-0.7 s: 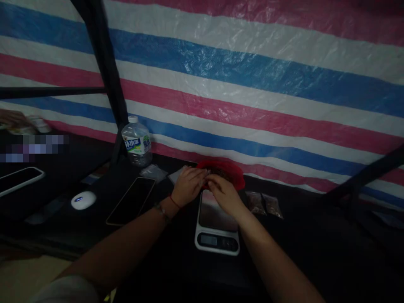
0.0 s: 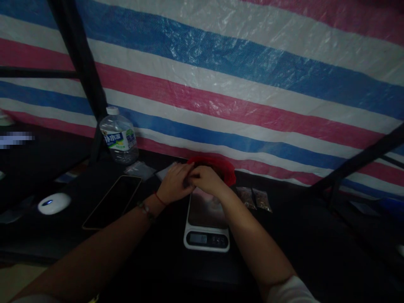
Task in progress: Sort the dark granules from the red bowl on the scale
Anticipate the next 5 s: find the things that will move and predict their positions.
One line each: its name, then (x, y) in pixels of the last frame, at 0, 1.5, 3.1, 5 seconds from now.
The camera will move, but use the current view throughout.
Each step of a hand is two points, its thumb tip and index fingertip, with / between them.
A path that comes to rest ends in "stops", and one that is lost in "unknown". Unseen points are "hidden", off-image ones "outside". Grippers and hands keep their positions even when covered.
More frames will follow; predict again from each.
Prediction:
small clear plastic cup: hidden (211, 193) (211, 193) (195, 173)
left hand: (194, 184)/(196, 164) (192, 182)/(192, 170) (190, 177)/(190, 160) (197, 176)/(201, 164)
right hand: (193, 180)/(190, 185) (215, 174)/(209, 172) (209, 179)/(205, 173) (205, 181)/(203, 176)

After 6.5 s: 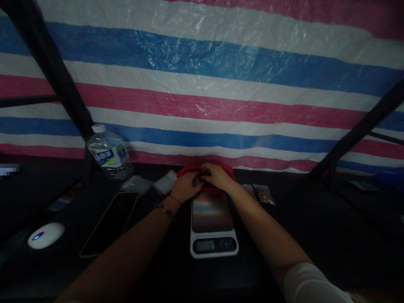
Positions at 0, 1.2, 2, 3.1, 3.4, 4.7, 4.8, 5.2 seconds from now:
left hand: (202, 183)/(201, 174) (198, 178)/(195, 172) (197, 177)/(194, 169) (200, 184)/(199, 175) (201, 184)/(200, 176) (199, 179)/(196, 173) stops
right hand: (203, 178)/(199, 171) (207, 180)/(204, 179) (197, 188)/(193, 185) (211, 181)/(206, 180) (205, 175)/(200, 174) (204, 187)/(201, 176) (203, 188)/(201, 180) (209, 178)/(203, 178)

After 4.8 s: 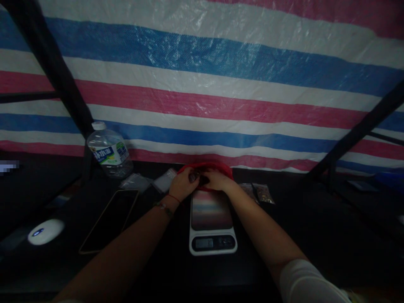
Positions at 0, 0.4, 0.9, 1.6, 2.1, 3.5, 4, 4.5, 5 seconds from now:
right hand: (203, 187)/(200, 178) (208, 177)/(203, 177) (199, 175)/(194, 172) (202, 174)/(195, 172) (203, 170)/(194, 168) (204, 172)/(195, 170) (204, 174)/(197, 172) (205, 174)/(198, 172) (203, 171)/(198, 170)

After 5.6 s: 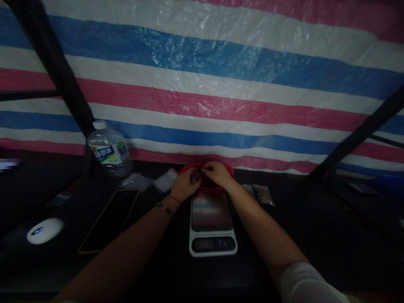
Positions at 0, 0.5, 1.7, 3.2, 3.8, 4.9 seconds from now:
small clear plastic cup: (194, 178) (194, 178) (194, 177) (212, 200) stops
small clear plastic bag: hidden hidden hidden hidden (198, 181) (184, 180)
left hand: (200, 180)/(199, 171) (200, 180)/(198, 170) (198, 180)/(198, 167) (200, 181)/(199, 165) (202, 185)/(203, 170) (192, 185)/(188, 172)
right hand: (204, 170)/(202, 172) (205, 171)/(203, 172) (199, 177)/(198, 173) (198, 177)/(196, 182) (204, 179)/(198, 183) (221, 207)/(206, 188)

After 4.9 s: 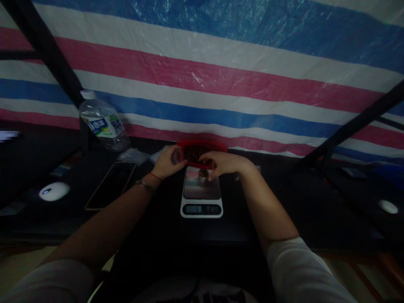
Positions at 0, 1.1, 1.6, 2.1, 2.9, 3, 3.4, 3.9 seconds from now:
small clear plastic cup: (203, 175) (202, 168) (200, 158) (193, 157) (203, 154) (203, 157) (202, 173) (203, 174)
small clear plastic bag: (177, 156) (180, 158) (185, 162) (183, 161) (178, 156) (174, 154) (170, 151) (169, 150)
left hand: (186, 160)/(182, 149) (189, 165)/(186, 152) (194, 170)/(192, 157) (194, 169)/(191, 157) (187, 160)/(185, 150) (183, 156)/(180, 146) (178, 152)/(175, 144) (178, 151)/(174, 144)
right hand: (211, 180)/(198, 163) (204, 176)/(200, 167) (199, 164)/(197, 157) (192, 163)/(191, 153) (202, 162)/(195, 155) (205, 164)/(195, 157) (203, 181)/(195, 170) (195, 158)/(189, 154)

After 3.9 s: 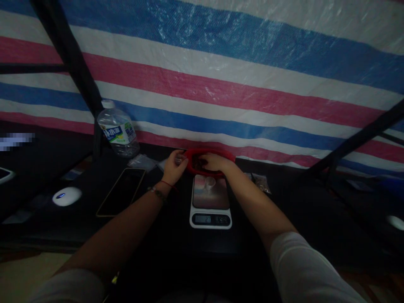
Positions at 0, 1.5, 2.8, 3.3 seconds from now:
small clear plastic cup: (210, 183) (203, 184) (198, 169) (198, 169)
left hand: (187, 160)/(184, 153) (208, 191)/(210, 174) (204, 171)/(200, 168) (205, 173)/(200, 170)
right hand: (202, 167)/(196, 162) (209, 163)/(204, 164) (202, 167)/(197, 166) (203, 161)/(196, 165)

